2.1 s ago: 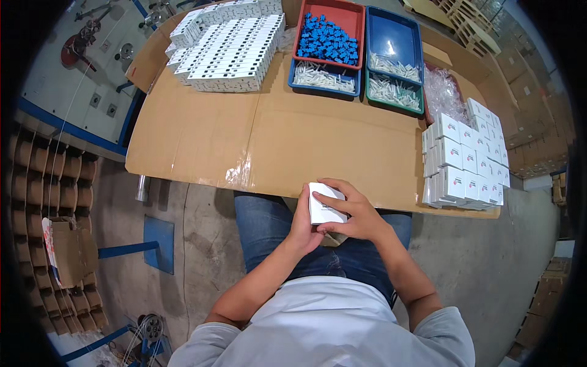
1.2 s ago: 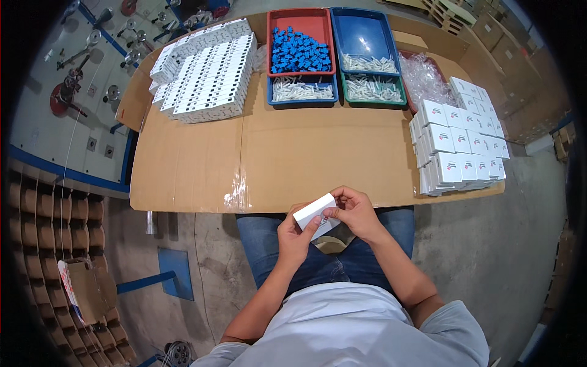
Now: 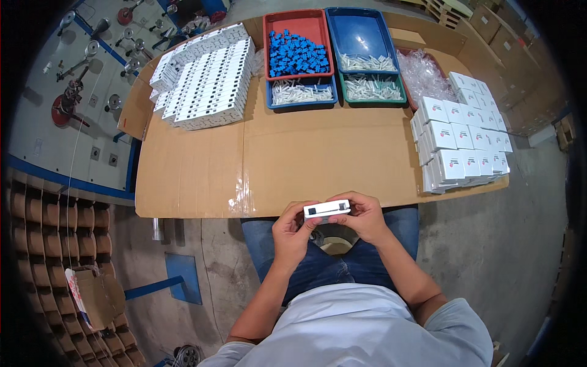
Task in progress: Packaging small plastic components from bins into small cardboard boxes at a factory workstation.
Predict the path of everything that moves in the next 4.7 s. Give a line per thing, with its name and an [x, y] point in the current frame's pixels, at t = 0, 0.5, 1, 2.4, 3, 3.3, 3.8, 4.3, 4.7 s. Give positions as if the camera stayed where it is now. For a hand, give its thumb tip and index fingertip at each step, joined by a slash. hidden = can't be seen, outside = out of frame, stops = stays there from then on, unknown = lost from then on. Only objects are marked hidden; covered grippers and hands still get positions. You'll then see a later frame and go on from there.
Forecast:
white square plastic box: [327, 210] [317, 201] [323, 178] [241, 36] [236, 34] stops
white plastic box base with inner fittings: [504, 145] [504, 145] [504, 145] [504, 145] [504, 145] [504, 145] [504, 145] [498, 164] [502, 161]
white square box cover with logo: [505, 141] [505, 141] [505, 141] [505, 141] [505, 141] [505, 141] [505, 141] [500, 161] [504, 158]
left hand: [320, 218]/[314, 202] [312, 203]/[306, 192] [263, 177]/[257, 164] [250, 177]/[241, 164] [242, 175]/[235, 161] [241, 173]/[235, 160] [235, 169]/[230, 157] stops
right hand: [331, 220]/[328, 202] [326, 215]/[329, 182] [325, 175]/[323, 169] [245, 36]/[254, 31] [259, 128]/[261, 125] [340, 192]/[341, 189] [484, 162]/[487, 158] [484, 162]/[495, 166] [502, 161]/[509, 167]

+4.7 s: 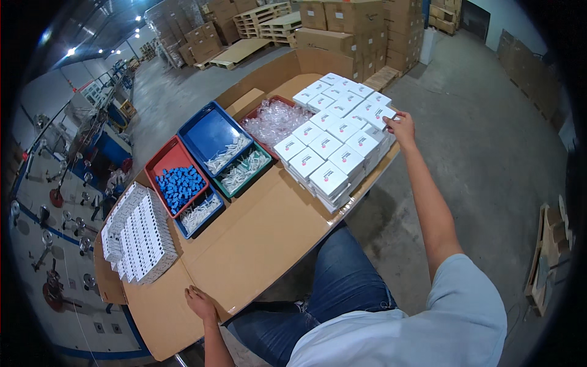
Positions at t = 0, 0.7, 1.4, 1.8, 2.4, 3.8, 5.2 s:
white plastic box base with inner fittings: [381, 118] [267, 275] [254, 271] [255, 280] stops
white square box cover with logo: [381, 115] [271, 271] [259, 269] [260, 277] [259, 279] [263, 276] [260, 253]
left hand: [198, 292]/[189, 286] [251, 270]/[276, 259] [273, 283]/[245, 260] [248, 272]/[267, 262] [245, 277]/[260, 263] [250, 279]/[267, 265] [232, 283]/[250, 266]
right hand: [383, 117]/[394, 113] [278, 261]/[268, 253] [270, 278]/[252, 261] [268, 295]/[246, 270] [264, 296]/[248, 271] [262, 286]/[249, 269] [268, 253]/[264, 252]

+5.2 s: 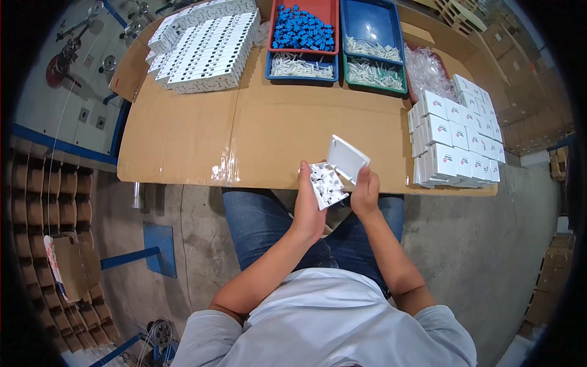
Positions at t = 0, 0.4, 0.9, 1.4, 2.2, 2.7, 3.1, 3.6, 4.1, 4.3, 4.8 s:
white plastic box base with inner fittings: [327, 185] [308, 168] [294, 144] stops
white square box cover with logo: [348, 159] [356, 155] [348, 149] [351, 146] [355, 145] stops
small clear plastic bag: hidden hidden hidden hidden hidden hidden [443, 73] [352, 162] [326, 173] [331, 180] [327, 171]
left hand: [299, 163]/[326, 161] [304, 171]/[290, 151] [307, 166]/[274, 135] [306, 163]/[279, 132] [304, 165]/[276, 136] [303, 167]/[277, 138] [302, 164]/[276, 140] [341, 152]/[340, 155] [308, 157]/[300, 158] [334, 173]/[326, 170] [325, 170]/[326, 172]
right hand: [359, 167]/[345, 160] [363, 161]/[364, 142] [343, 166]/[348, 145] [350, 165]/[349, 146] [443, 81]/[444, 80] [435, 74]/[438, 75] [440, 68]/[438, 68] [362, 151]/[356, 134] [340, 170]/[337, 169] [335, 177]/[334, 175] [333, 179]/[332, 173]

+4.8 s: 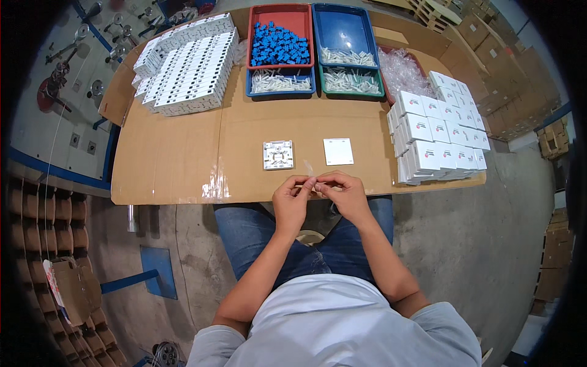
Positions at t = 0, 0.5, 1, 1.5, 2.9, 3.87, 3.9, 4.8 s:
small clear plastic bag: [312, 178] [313, 174] [309, 179] [304, 182] [302, 193] [291, 189] [293, 189] [292, 184]
left hand: [310, 177]/[312, 179] [319, 186]/[316, 184] [297, 176]/[303, 173] [294, 176]/[301, 174] [310, 202]/[305, 178] [302, 191]/[290, 174] [304, 191]/[291, 174] [302, 186]/[291, 170]
right hand: [319, 186]/[317, 180] [326, 176]/[327, 171] [323, 179]/[324, 174] [316, 189]/[314, 185] [309, 193]/[311, 189] [309, 90]/[308, 88] [307, 86]/[307, 83] [303, 97]/[306, 98]

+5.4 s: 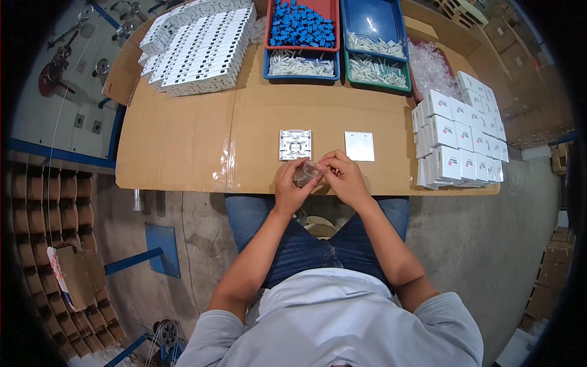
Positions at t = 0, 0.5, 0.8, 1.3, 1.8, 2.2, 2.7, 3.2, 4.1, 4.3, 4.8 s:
small white plastic piece: hidden hidden hidden [381, 77] [315, 166] hidden hidden hidden hidden hidden hidden
small white plastic piece: hidden hidden hidden hidden hidden hidden hidden [379, 45] [322, 164] [312, 169] hidden
right hand: [319, 168]/[320, 168] [365, 96]/[366, 97] [380, 76]/[380, 76] [382, 77]/[383, 79] [323, 165]/[322, 164] [319, 159]/[317, 161] [381, 55]/[382, 55] [378, 45]/[381, 43] [326, 165]/[326, 163] [316, 169]/[315, 169] [329, 97]/[328, 95]

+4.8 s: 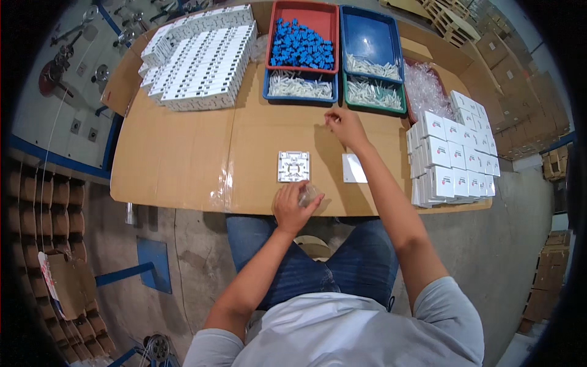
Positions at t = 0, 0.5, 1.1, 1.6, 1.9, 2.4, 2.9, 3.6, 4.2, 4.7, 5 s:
small white plastic piece: hidden hidden [312, 90] [325, 96] [316, 180] hidden hidden hidden hidden hidden hidden
small white plastic piece: hidden hidden hidden hidden hidden hidden [375, 93] [351, 157] [308, 187] hidden hidden
left hand: [320, 195]/[305, 184] [321, 198]/[306, 189] [321, 197]/[307, 188] [317, 197]/[304, 188] [317, 195]/[305, 183] [315, 199]/[304, 183] [314, 196]/[302, 184] [320, 195]/[307, 181] [314, 197]/[309, 182] [311, 197]/[307, 183] [303, 198]/[304, 193]
right hand: [328, 119]/[327, 117] [312, 87]/[306, 87] [315, 96]/[312, 91] [318, 96]/[319, 93] [321, 182]/[322, 180] [323, 174]/[322, 173] [376, 94]/[377, 95] [353, 155]/[354, 153] [311, 193]/[312, 189] [326, 193]/[324, 182] [331, 201]/[327, 189]

